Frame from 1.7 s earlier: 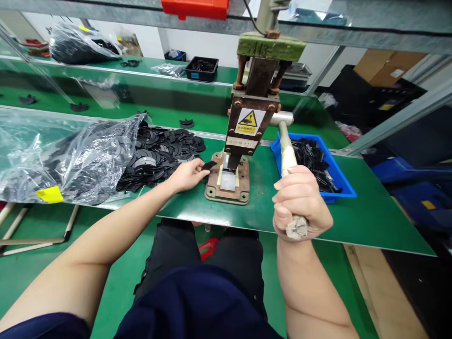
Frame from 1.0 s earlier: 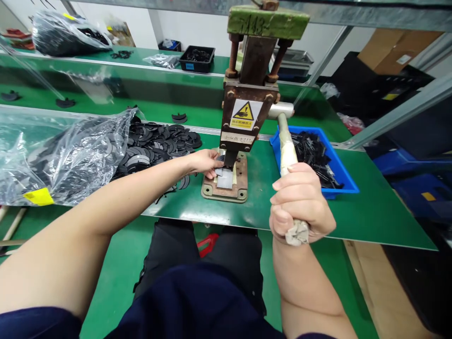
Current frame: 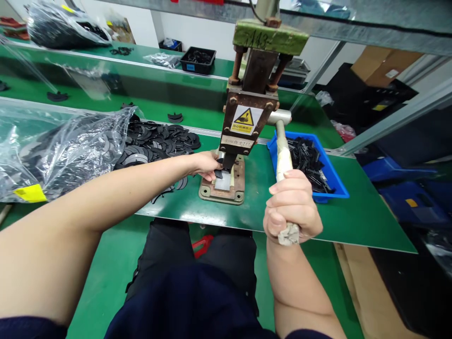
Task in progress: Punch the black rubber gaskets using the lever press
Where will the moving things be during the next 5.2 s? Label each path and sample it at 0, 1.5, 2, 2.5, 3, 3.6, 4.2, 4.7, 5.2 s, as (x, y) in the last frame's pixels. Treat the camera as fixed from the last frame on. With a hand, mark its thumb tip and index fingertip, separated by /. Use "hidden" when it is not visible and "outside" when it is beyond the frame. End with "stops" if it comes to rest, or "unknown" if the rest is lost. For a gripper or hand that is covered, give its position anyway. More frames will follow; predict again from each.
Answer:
tape-wrapped press lever: (284, 162) (282, 160) (281, 160) (280, 161) (280, 159) (284, 159) (386, 84) stops
black crescent gasket: (219, 172) (222, 171) (222, 171) (222, 171) (222, 171) (222, 170) (201, 190) (212, 198) (217, 206)
black crescent gasket: hidden hidden (208, 159) (213, 160) (216, 158) (213, 167) (188, 190) (210, 197) (217, 204)
left hand: (227, 169)/(223, 167) (201, 160)/(196, 159) (214, 165)/(206, 160) (218, 166)/(211, 166) (219, 167)/(212, 164) (221, 164)/(213, 167) (200, 185)/(189, 187) (214, 197)/(197, 205) (224, 201)/(214, 206)
right hand: (274, 209)/(274, 213) (273, 210)/(273, 213) (271, 205)/(273, 213) (273, 209)/(273, 214) (275, 207)/(268, 211) (285, 204)/(287, 202) (209, 196)/(210, 186) (216, 205)/(215, 202) (224, 206)/(223, 202)

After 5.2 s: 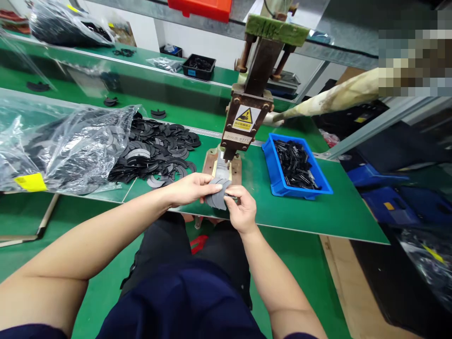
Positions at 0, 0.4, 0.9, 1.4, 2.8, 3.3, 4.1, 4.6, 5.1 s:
tape-wrapped press lever: (353, 91) (353, 91) (353, 91) (353, 91) (353, 91) (353, 91) (359, 109) (279, 154) (276, 152)
black crescent gasket: (220, 193) (200, 142) (200, 119) stops
black crescent gasket: (220, 191) (201, 142) (200, 119) stops
thin black strip: hidden hidden hidden hidden (225, 193) (217, 205) (223, 166) (223, 166) hidden
left hand: (226, 189)/(216, 195) (204, 139)/(196, 141) (200, 117)/(198, 122) (198, 188)/(196, 191) (212, 204)/(212, 192) (215, 211)/(216, 206) (218, 165)/(222, 166) (219, 167)/(222, 168) (187, 145)/(186, 138)
right hand: (224, 197)/(224, 193) (255, 194)/(255, 189) (257, 193)/(252, 191) (296, 171)/(294, 170) (239, 190)/(235, 193) (224, 200)/(220, 202) unknown

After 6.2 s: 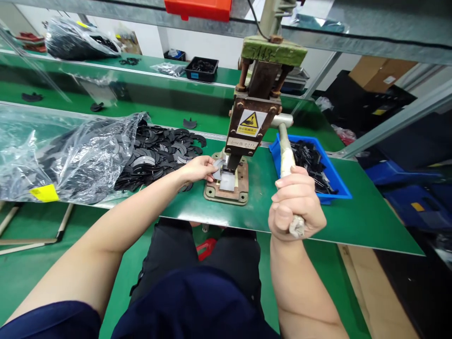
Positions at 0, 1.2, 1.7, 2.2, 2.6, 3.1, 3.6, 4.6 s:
black crescent gasket: (217, 168) (227, 171) stops
left hand: (223, 169)/(215, 168) (195, 137)/(198, 130) (200, 148)/(206, 146) (203, 150)/(204, 146) (199, 172)/(203, 167) (225, 171)/(219, 175) (220, 170)/(217, 170) (226, 170)/(218, 168)

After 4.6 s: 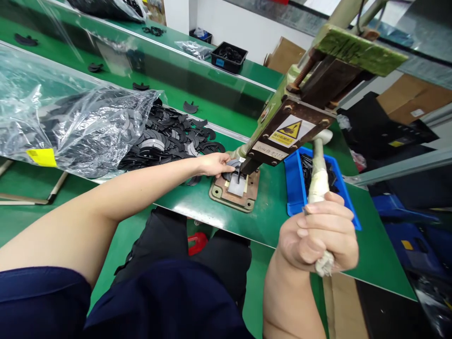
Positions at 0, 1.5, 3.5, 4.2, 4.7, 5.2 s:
tape-wrapped press lever: (319, 184) outside stops
black crescent gasket: (239, 175) (231, 213) (217, 117) stops
black crescent gasket: (232, 167) (214, 210) (217, 117) stops
left hand: (239, 173)/(230, 169) (229, 213)/(217, 212) unknown
right hand: (316, 237)/(303, 238) (223, 212)/(226, 210) (277, 210)/(278, 206) (296, 212)/(293, 208) (318, 190)/(327, 192) unknown

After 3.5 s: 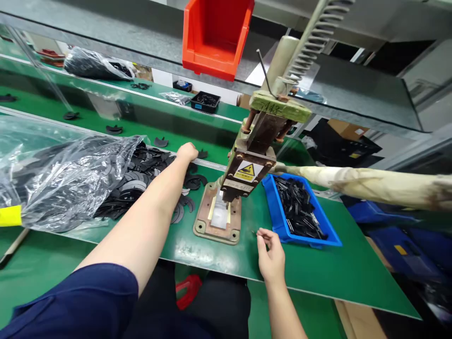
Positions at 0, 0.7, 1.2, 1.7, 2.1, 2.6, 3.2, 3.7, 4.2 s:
tape-wrapped press lever: (367, 184) (367, 184) (367, 184) (367, 184) (367, 184) (367, 184) (367, 184) (297, 222) (278, 216)
thin black strip: hidden hidden hidden hidden (220, 242) (204, 268) (213, 206) (221, 205) (220, 204)
right hand: (259, 236)/(260, 231) (275, 237)/(273, 232) (293, 209)/(301, 210) unknown

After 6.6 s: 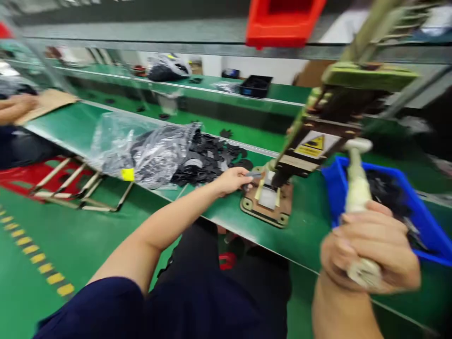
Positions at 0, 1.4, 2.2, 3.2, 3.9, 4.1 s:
tape-wrapped press lever: (358, 193) (371, 199) (368, 201) (367, 201) stops
black crescent gasket: (254, 175) (273, 189) stops
black crescent gasket: hidden hidden hidden (254, 184) (265, 183) (266, 183)
left hand: (264, 180)/(255, 181) (272, 180)/(267, 182) (241, 184)/(244, 184) (252, 185)/(253, 181) (270, 187)/(262, 187) (271, 187)/(260, 186)
right hand: (336, 229)/(337, 223) (351, 250)/(352, 256) (351, 248)/(353, 256) (350, 247)/(350, 253) (349, 245)/(350, 253) (352, 246)/(354, 256)

